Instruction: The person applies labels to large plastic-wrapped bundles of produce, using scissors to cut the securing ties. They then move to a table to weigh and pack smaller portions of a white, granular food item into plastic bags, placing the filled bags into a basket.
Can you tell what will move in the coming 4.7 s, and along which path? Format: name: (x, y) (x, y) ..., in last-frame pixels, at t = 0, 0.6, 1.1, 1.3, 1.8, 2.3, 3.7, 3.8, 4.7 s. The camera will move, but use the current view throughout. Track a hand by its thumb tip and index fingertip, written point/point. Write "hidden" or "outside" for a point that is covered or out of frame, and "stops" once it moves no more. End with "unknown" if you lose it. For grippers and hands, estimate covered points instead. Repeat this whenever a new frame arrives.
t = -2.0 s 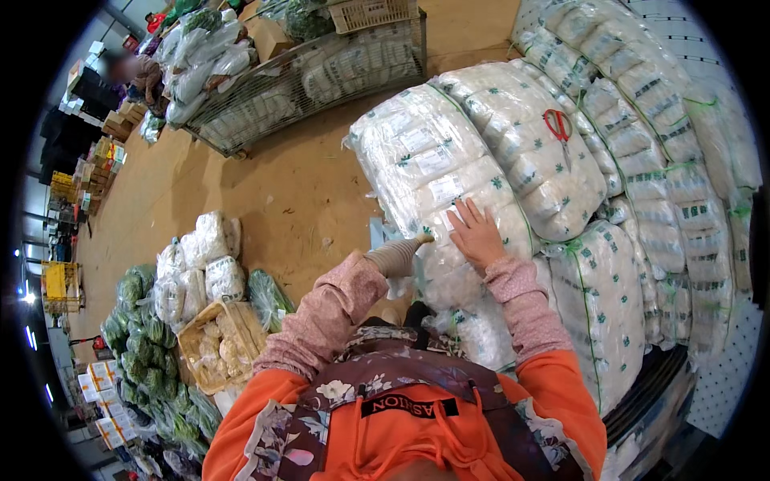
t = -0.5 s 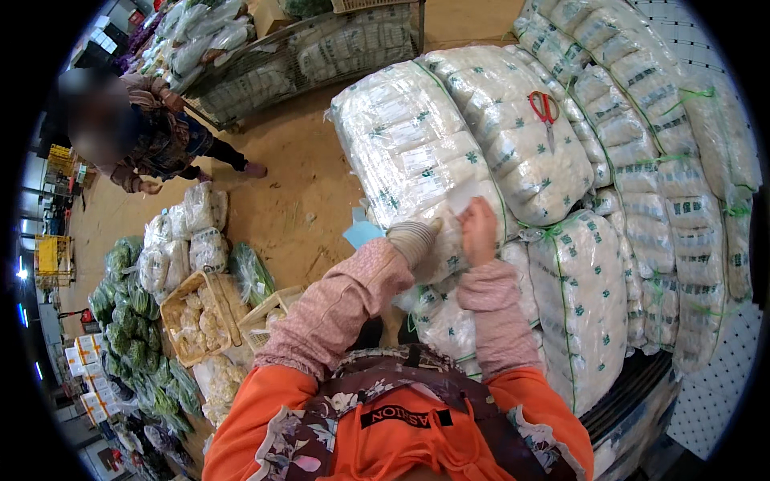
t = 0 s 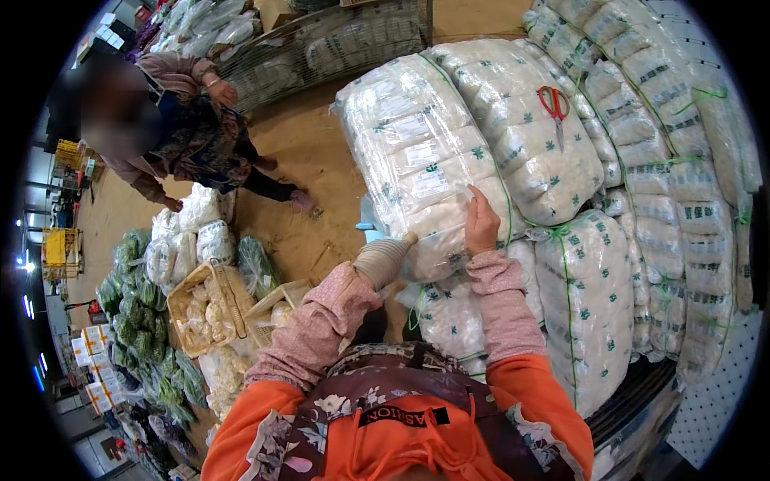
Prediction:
strip of white labels on blue backing: (373, 228) (380, 238) (385, 259) (385, 265) (373, 264) (384, 274) (401, 334) (391, 340) (417, 341)
white printed label: (461, 197) (436, 216) (436, 216) (436, 216) hidden hidden hidden hidden hidden
white printed label: hidden hidden (405, 263) (404, 284) hidden hidden hidden hidden hidden
white printed label: hidden hidden hidden hidden hidden hidden (417, 361) (401, 370) (579, 379)
left hand: (397, 264)/(410, 242) (397, 267)/(409, 230) (398, 300)/(402, 279) (400, 300)/(404, 284) (449, 264)/(448, 251) (451, 258)/(439, 259) (388, 373)/(402, 343) (377, 381)/(394, 359) (396, 327)/(404, 299)
right hand: (475, 201)/(473, 187) (436, 244)/(438, 231) (423, 265)/(426, 263) (410, 288)/(408, 274) (473, 279)/(467, 250) (479, 283)/(474, 262) (436, 352)/(434, 353) (424, 363)/(423, 365) (578, 372)/(578, 362)

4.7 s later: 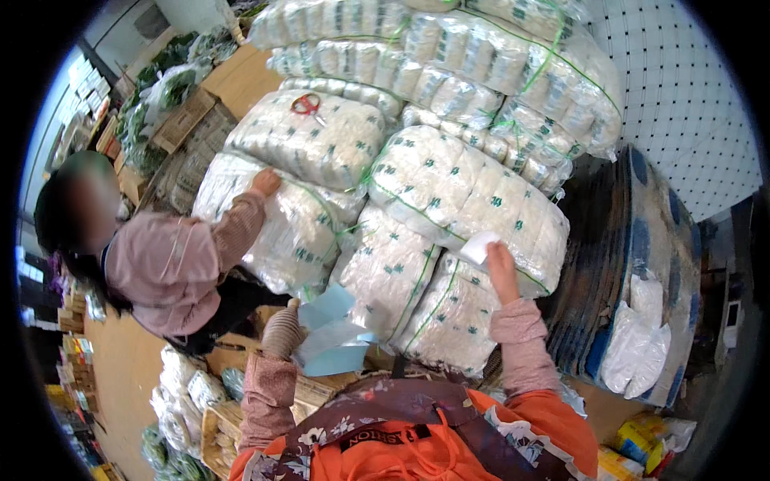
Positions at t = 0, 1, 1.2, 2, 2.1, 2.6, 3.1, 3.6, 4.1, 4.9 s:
strip of white labels on blue backing: (331, 331) (351, 254) (325, 302) (338, 328) (339, 325) (329, 331) (316, 319) (351, 332) (321, 310) (347, 338)
large plastic-wrapped bundle of white packets: (469, 202) (460, 228) (441, 260) (422, 273) stops
white printed label: (479, 247) (453, 281) (414, 333) (346, 236) (348, 238) (357, 250) stops
white printed label: hidden hidden hidden hidden hidden hidden (326, 314) (361, 322) (386, 240) (385, 254)
left hand: (304, 329)/(295, 306) (399, 264)/(403, 258) (373, 300)/(374, 295) (331, 287)/(339, 274) (331, 287)/(340, 274) (327, 302)/(319, 279) (336, 342)/(329, 321) (354, 354)/(356, 340) (376, 299)/(381, 270) (350, 325)/(327, 299)
right hand: (486, 246)/(484, 241) (462, 282)/(474, 291) (426, 331)/(439, 331) (363, 233)/(357, 223) (365, 239)/(356, 230) (373, 284)/(362, 265) (345, 312)/(353, 315) (371, 315)/(374, 316) (385, 230)/(382, 222) (390, 311)/(385, 300)

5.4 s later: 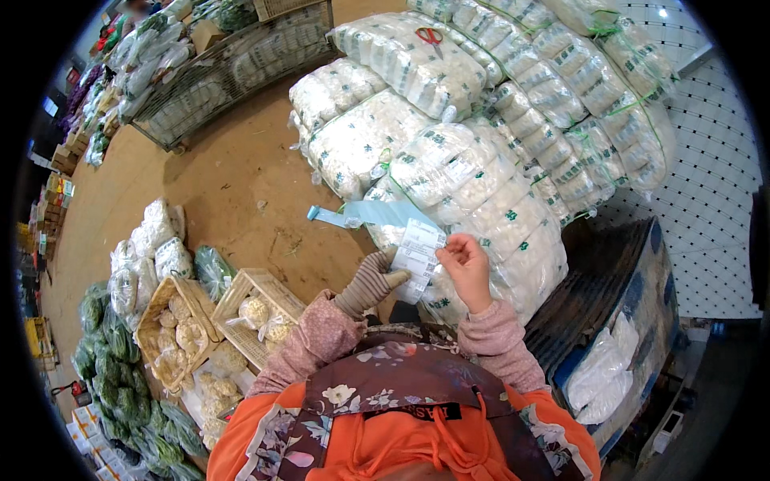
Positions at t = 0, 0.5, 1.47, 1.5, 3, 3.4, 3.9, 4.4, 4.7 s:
strip of white labels on blue backing: (405, 238) (435, 262) (425, 249) (428, 250) (405, 248) (417, 260) (460, 292) (455, 300) (479, 301)
white printed label: (423, 237) (550, 213) (484, 198) (482, 189) stops
white printed label: hidden hidden hidden hidden (507, 194) (491, 206) stops
white printed label: hidden hidden hidden hidden hidden hidden (472, 271) (477, 297) (533, 224)
left hand: (409, 275)/(412, 255) (423, 280)/(430, 245) (424, 241)/(420, 203) (427, 240)/(419, 201) (460, 269)/(470, 247) (456, 267)/(460, 240) (470, 298)/(454, 261) (463, 317)/(464, 302) (479, 315)/(480, 290)
right hand: (438, 250)/(444, 243) (544, 213)/(528, 211) (476, 213)/(474, 204) (477, 219)/(474, 211) (505, 192)/(505, 182) (488, 215)/(487, 202) (483, 279)/(482, 285) (488, 296)/(487, 289) (537, 229)/(527, 222)

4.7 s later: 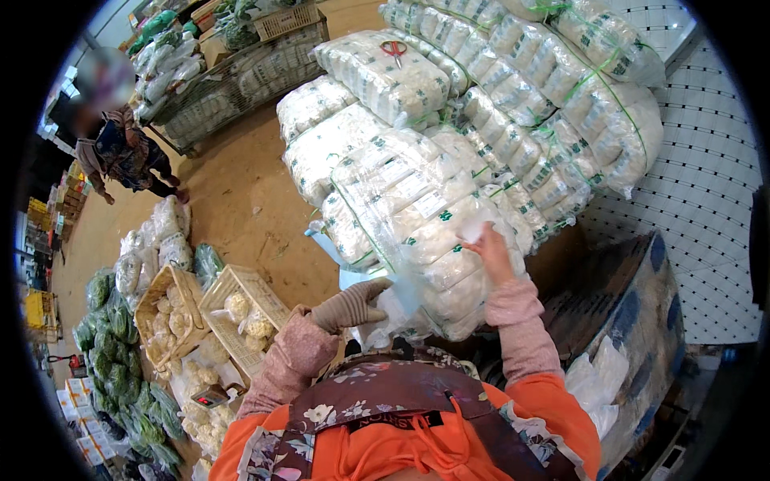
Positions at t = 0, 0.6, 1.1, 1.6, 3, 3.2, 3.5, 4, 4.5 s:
strip of white labels on blue backing: (392, 301) (397, 283) (398, 288) (413, 333) (421, 343) (430, 348) (431, 345) (446, 352) (462, 361)
white printed label: (473, 226) (440, 227) (446, 225) (446, 225) hidden hidden hidden hidden hidden
white printed label: hidden hidden (413, 277) (492, 263) (467, 259) (467, 259) (467, 259) (467, 259) hidden
white printed label: hidden hidden hidden hidden (436, 340) (515, 297) (491, 266) (475, 285) hidden
left hand: (388, 315)/(397, 290) (399, 277)/(398, 265) (411, 314)/(414, 297) (402, 350)/(412, 332) (424, 359)/(429, 351) (420, 369)/(435, 342) (463, 330)/(468, 309) (456, 352)/(467, 333) (466, 366)/(464, 326)
right hand: (476, 230)/(468, 224) (441, 248)/(441, 232) (431, 282)/(437, 272) (485, 264)/(476, 261) (452, 343)/(451, 336) (525, 295)/(511, 296) (503, 266)/(485, 267) (478, 297)/(478, 277) (479, 356)/(471, 357)

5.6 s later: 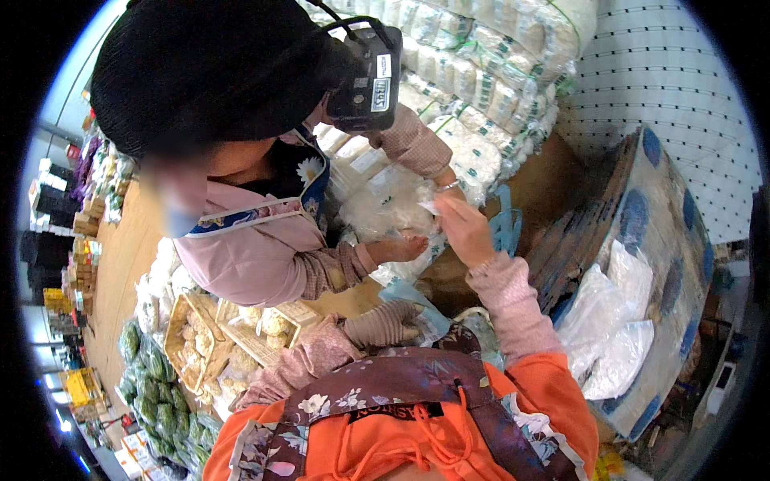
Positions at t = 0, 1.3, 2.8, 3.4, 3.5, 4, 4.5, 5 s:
strip of white labels on blue backing: (415, 307) (362, 330) (88, 351) (157, 189) (161, 174) (248, 76) (240, 75) (204, 140)
large plastic-wrapped bundle of white packets: (316, 54) (316, 54) (316, 54) (316, 54) (316, 54) (321, 53) (306, 63) (280, 105)
white printed label: hidden (336, 345) (385, 134) (285, 39) (286, 43) (289, 55) (248, 71) (225, 95)
left hand: (418, 334)/(422, 320) (363, 350)/(374, 328) (81, 349)/(77, 339) (143, 183)/(147, 179) (152, 164)/(153, 158) (276, 57)/(284, 51) (260, 78)/(269, 73) (226, 127)/(230, 126)
right hand: (439, 220)/(439, 206) (383, 326)/(392, 323) (413, 131)/(400, 143) (302, 40)/(315, 38) (304, 42)/(320, 41) (308, 58)/(318, 70) (270, 75)/(283, 86) (247, 103)/(253, 102)

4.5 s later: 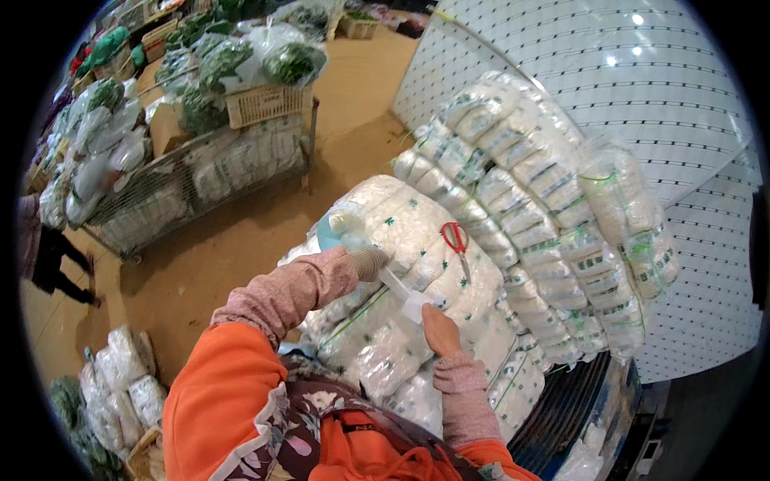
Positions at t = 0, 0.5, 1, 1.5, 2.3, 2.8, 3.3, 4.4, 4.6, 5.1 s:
strip of white labels on blue backing: (331, 234) (254, 321) (256, 303) (252, 303) (278, 351) (301, 338) (312, 352) (307, 354) (291, 321) (298, 364)
red-handled scissors: (457, 244) (457, 244) (457, 244) (457, 244) (431, 321) (406, 237) (396, 238) stops
large plastic-wrapped bundle of white packets: (421, 259) (383, 313) (365, 307) (371, 309) stops
white printed label: (416, 308) (380, 342) (332, 234) (322, 244) hidden hidden (326, 253) stops
white printed label: hidden hidden hidden hidden hidden hidden (315, 338) (359, 262) (357, 265) (347, 273)
left hand: (377, 274)/(384, 264) (301, 320)/(302, 315) (294, 297)/(293, 294) (291, 285)/(293, 284) (268, 352)/(263, 329) (295, 345)/(277, 320) (320, 361)/(294, 329) (326, 363)/(322, 334) (340, 335)/(339, 307) (317, 335)/(306, 309)
right hand: (425, 309)/(424, 319) (390, 344)/(390, 337) (347, 237)/(344, 228) (335, 260)/(326, 248) (429, 336)/(439, 330) (408, 246)/(413, 243) (334, 338)/(334, 340) (357, 252)/(353, 243) (359, 253)/(356, 243) (351, 305)/(345, 282)

